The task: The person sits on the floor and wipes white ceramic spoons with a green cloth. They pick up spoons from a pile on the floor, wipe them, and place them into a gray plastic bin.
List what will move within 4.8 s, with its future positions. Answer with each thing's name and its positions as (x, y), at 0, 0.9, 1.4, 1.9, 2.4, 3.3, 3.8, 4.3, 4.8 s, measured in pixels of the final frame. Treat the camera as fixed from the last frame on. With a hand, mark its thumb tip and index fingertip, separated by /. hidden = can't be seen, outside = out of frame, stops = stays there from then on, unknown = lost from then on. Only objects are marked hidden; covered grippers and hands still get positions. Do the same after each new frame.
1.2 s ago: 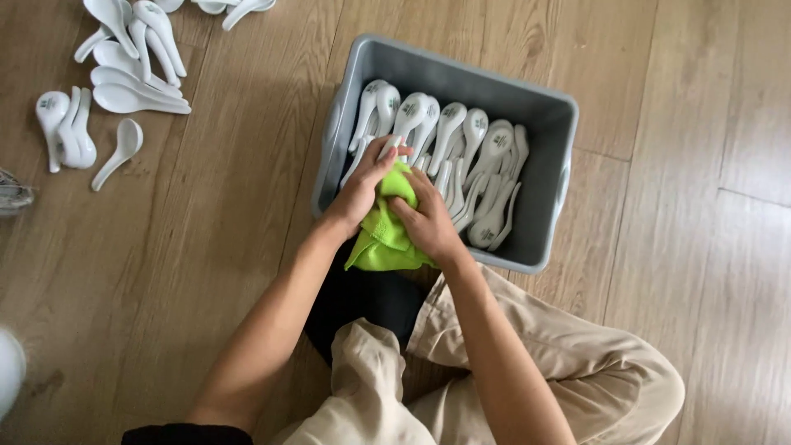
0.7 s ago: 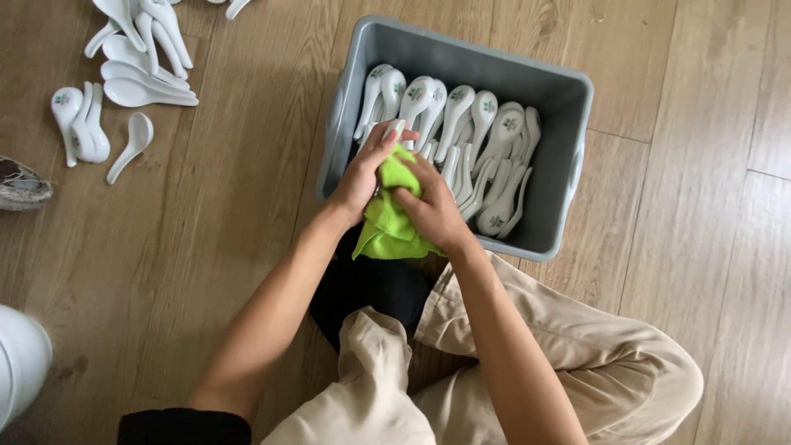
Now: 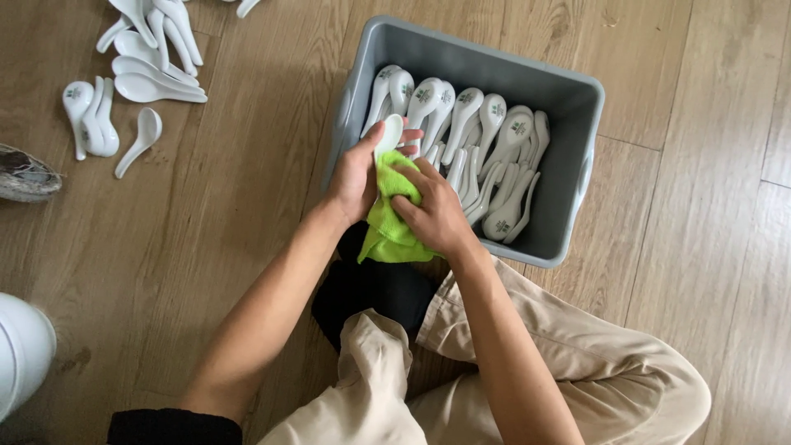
green cloth: (394, 216) (392, 243) (379, 223) (369, 218) (362, 201) (365, 211) (363, 193) (378, 210) (379, 244)
white ceramic spoon: (388, 140) (373, 145) (372, 143) (369, 140) (371, 123) (366, 136) (373, 129) (380, 122) (376, 150)
left hand: (380, 122)/(404, 118) (358, 112)/(394, 114) (356, 114)/(396, 118) (352, 114)/(391, 117) (358, 113)/(393, 113) (355, 123)/(376, 112) (366, 126)/(390, 124) (373, 119)/(391, 122) (363, 123)/(381, 113)
right hand: (397, 199)/(388, 164) (374, 227)/(378, 199) (370, 207)/(374, 162) (354, 212)/(367, 167) (353, 183)/(365, 132) (357, 210)/(356, 158) (364, 194)/(361, 133) (380, 198)/(389, 137) (377, 244)/(375, 205)

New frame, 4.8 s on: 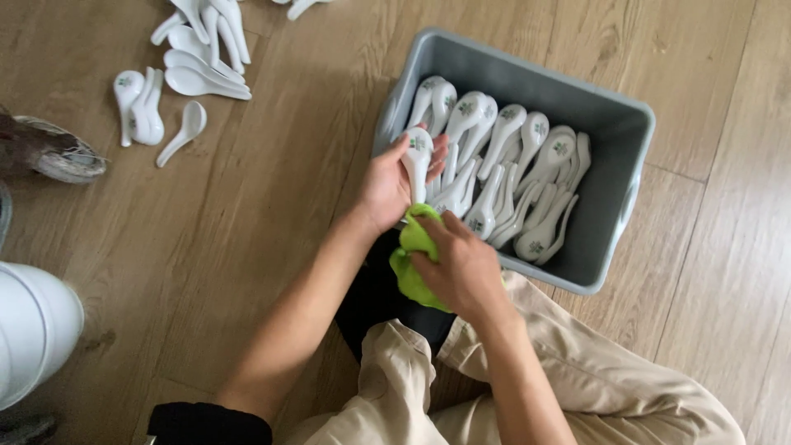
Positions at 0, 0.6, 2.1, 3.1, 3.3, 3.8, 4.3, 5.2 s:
green cloth: (417, 257) (420, 286) (549, 265) (475, 231) (398, 214) (341, 197) (335, 202) (458, 221)
white ceramic spoon: (418, 162) (413, 160) (488, 207) (451, 195) (451, 195) (451, 195) (451, 195) hidden
white ceramic spoon: (185, 131) (185, 131) (185, 131) (185, 131) (185, 131) (185, 131) (230, 120) (466, 156)
left hand: (410, 134)/(427, 125) (401, 124)/(420, 113) (487, 225)/(493, 164) (395, 130)/(398, 118) (348, 127)/(350, 117) (217, 130)/(167, 96) (227, 133)/(222, 126) (474, 166)/(471, 145)
right hand: (414, 257)/(416, 218) (408, 287)/(413, 251) (625, 213)/(597, 222) (483, 185)/(500, 172) (390, 167)/(409, 132) (317, 160)/(317, 117) (307, 158)/(305, 123) (483, 178)/(506, 145)

